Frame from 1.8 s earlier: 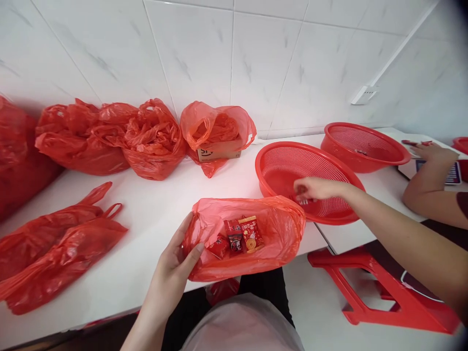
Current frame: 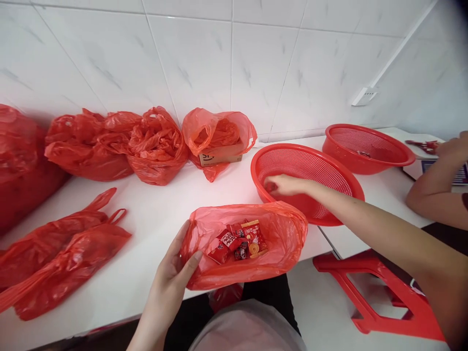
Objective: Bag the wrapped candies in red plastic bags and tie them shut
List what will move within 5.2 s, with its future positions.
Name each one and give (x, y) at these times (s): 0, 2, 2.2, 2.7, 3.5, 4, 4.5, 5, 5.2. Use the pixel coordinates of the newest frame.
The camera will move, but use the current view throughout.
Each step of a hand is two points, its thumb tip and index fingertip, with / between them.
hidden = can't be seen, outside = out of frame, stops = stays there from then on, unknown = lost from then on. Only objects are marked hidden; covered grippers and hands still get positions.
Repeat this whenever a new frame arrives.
red plastic bag: (245, 247) (200, 250) (195, 253) (195, 256) (206, 245) (208, 235) (224, 231) (214, 234) (212, 234)
left hand: (199, 246)/(188, 221) (105, 182)/(136, 169) (199, 205)/(212, 170) (197, 183)/(193, 211) (175, 212)/(182, 214) (192, 214)/(196, 219) (194, 205)/(194, 214) (190, 207)/(194, 215) (190, 206)/(196, 216)
right hand: (268, 190)/(266, 186) (278, 144)/(275, 132) (222, 177)/(209, 169) (213, 196)/(206, 186) (226, 210)/(231, 224) (221, 219)/(226, 213) (243, 213)/(246, 210) (241, 209)/(245, 210) (236, 205)/(239, 205)

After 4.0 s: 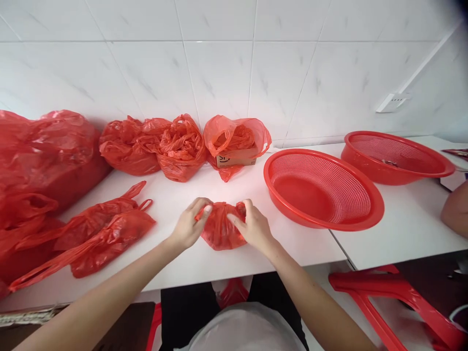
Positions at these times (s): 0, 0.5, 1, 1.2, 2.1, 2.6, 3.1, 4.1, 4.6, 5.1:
red plastic bag: (222, 226) (236, 226) (227, 227) (225, 227) (227, 230) (224, 230) (221, 229) (220, 222) (222, 226) (221, 231)
left hand: (210, 205)/(212, 211) (210, 199)/(210, 208) (207, 201)/(210, 209) (207, 200)/(212, 210) (209, 223)/(213, 234) (208, 218)/(211, 216) (202, 215)/(211, 220) (205, 209)/(208, 208) (205, 215)/(207, 214) (206, 215)/(207, 215)
right hand: (234, 213)/(239, 209) (255, 211)/(258, 208) (253, 208)/(257, 209) (249, 203)/(252, 204) (248, 193)/(244, 187) (244, 197)/(243, 182) (238, 196)/(238, 205) (231, 195)/(232, 199) (231, 196)/(232, 202) (222, 204)/(225, 205)

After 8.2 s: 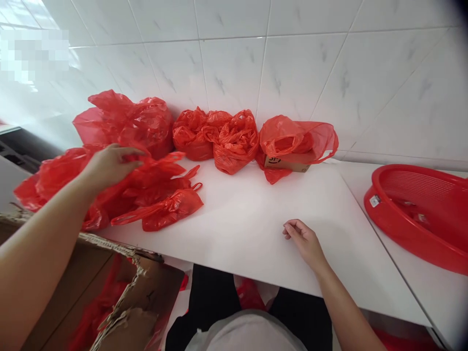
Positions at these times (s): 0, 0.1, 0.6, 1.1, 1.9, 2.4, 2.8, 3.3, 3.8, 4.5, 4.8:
red plastic bag: (155, 173) (166, 168) stops
red plastic bag: (294, 144) (294, 144) (291, 142) (287, 148) (315, 241) (274, 240) (249, 254) (262, 250) (258, 236) (268, 231) (275, 238)
pale red plastic bag: (294, 136) (294, 136) (294, 136) (294, 136) (312, 151) (313, 176) (320, 167) (301, 130) stops
left hand: (147, 158)/(147, 154) (158, 163)/(159, 158) (235, 228)/(241, 220) (246, 231)/(250, 223) (307, 218)/(298, 207) (256, 230)/(256, 216) (229, 235)/(232, 220) (238, 233)/(242, 220) (229, 219)/(232, 206) (278, 232)/(282, 227) (275, 227)/(278, 227)
right hand: (287, 224)/(285, 229) (286, 225)/(284, 230) (299, 146)/(294, 147) (294, 143)/(290, 146) (342, 208)/(343, 205) (308, 194)/(321, 170) (328, 159)/(329, 159) (296, 131)/(300, 123) (285, 231)/(287, 235) (301, 223)/(290, 223) (310, 228)/(299, 230)

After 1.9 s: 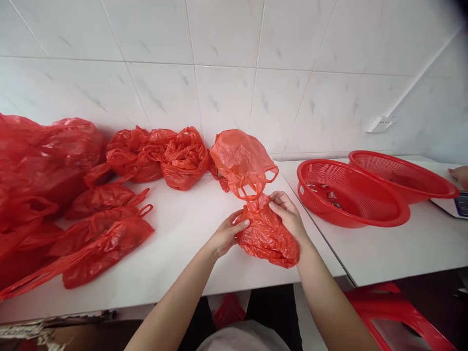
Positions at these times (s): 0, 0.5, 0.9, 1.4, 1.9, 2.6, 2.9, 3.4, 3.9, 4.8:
red plastic bag: (266, 237) (234, 246) (210, 269) (220, 258) (214, 243) (223, 238) (231, 244) (233, 259) (228, 229) (233, 219)
pale red plastic bag: (243, 161) (250, 181) (259, 171) (238, 142) stops
left hand: (250, 219)/(246, 210) (210, 243)/(210, 229) (182, 258)/(186, 240) (190, 252)/(195, 237) (179, 241)/(181, 226) (226, 240)/(229, 234) (224, 235)/(227, 235) (227, 246)/(235, 247) (217, 238)/(208, 212) (197, 222)/(199, 210)
right hand: (270, 204)/(272, 201) (248, 197)/(255, 175) (262, 164)/(264, 164) (234, 144)/(237, 137) (234, 237)/(236, 239) (241, 225)/(234, 228) (249, 228)/(242, 232) (255, 227)/(250, 232) (267, 243)/(272, 251) (259, 225)/(256, 200)

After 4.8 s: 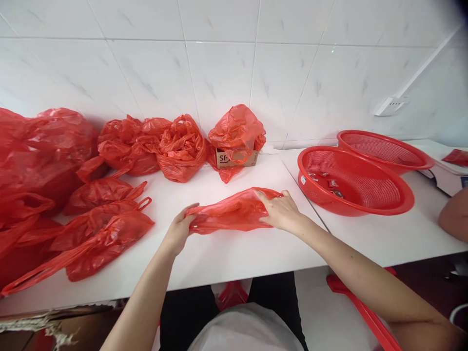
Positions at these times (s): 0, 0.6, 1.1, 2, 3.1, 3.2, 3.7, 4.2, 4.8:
red plastic bag: (233, 212) (231, 215) (240, 233) (252, 243) (254, 232) (255, 232) (254, 232) (252, 232) (246, 233)
red plastic basket: (354, 180) (354, 180) (352, 180) (325, 193) stops
dark wrapped candy: hidden hidden hidden (314, 200) (249, 223) stops
small red wrapped candy: hidden hidden hidden hidden (312, 200) (308, 191) (239, 234) stops
red and white candy packet: hidden hidden hidden (281, 190) (281, 190) (281, 190) (281, 190) (286, 190) (233, 232)
left hand: (196, 215)/(198, 203) (197, 231)/(204, 211) (202, 238)/(212, 221) (211, 242)/(210, 216) (214, 246)/(216, 229) (212, 246)/(213, 230) (213, 244)/(215, 225) (213, 244)/(211, 222) (215, 244)/(207, 216)
right hand: (260, 217)/(256, 191) (264, 213)/(258, 194) (328, 198)/(329, 188) (307, 202)/(301, 197) (313, 203)/(313, 200) (306, 194)/(306, 191) (274, 180)/(272, 177) (286, 195)/(284, 194) (244, 228)/(240, 227)

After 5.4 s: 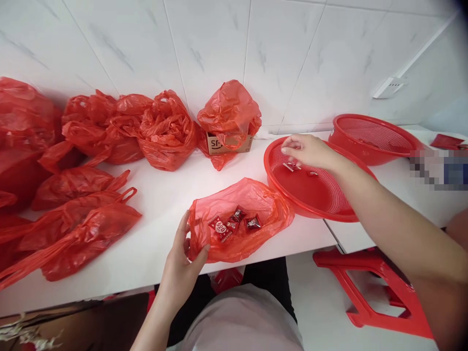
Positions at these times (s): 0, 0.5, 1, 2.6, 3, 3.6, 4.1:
red plastic bag: (238, 222) (238, 221) (237, 221) (207, 216) (213, 205) (203, 216) (212, 205)
left hand: (207, 241)/(188, 212) (210, 239)/(187, 211) (209, 239)/(185, 211) (64, 159)/(69, 162) (227, 175)/(224, 158) (205, 158)/(199, 174) (191, 172)/(204, 168)
right hand: (281, 154)/(281, 151) (285, 171)/(287, 165) (294, 182)/(287, 176) (277, 168)/(265, 155) (191, 137)/(181, 134) (210, 172)/(207, 162) (205, 170)/(197, 165)

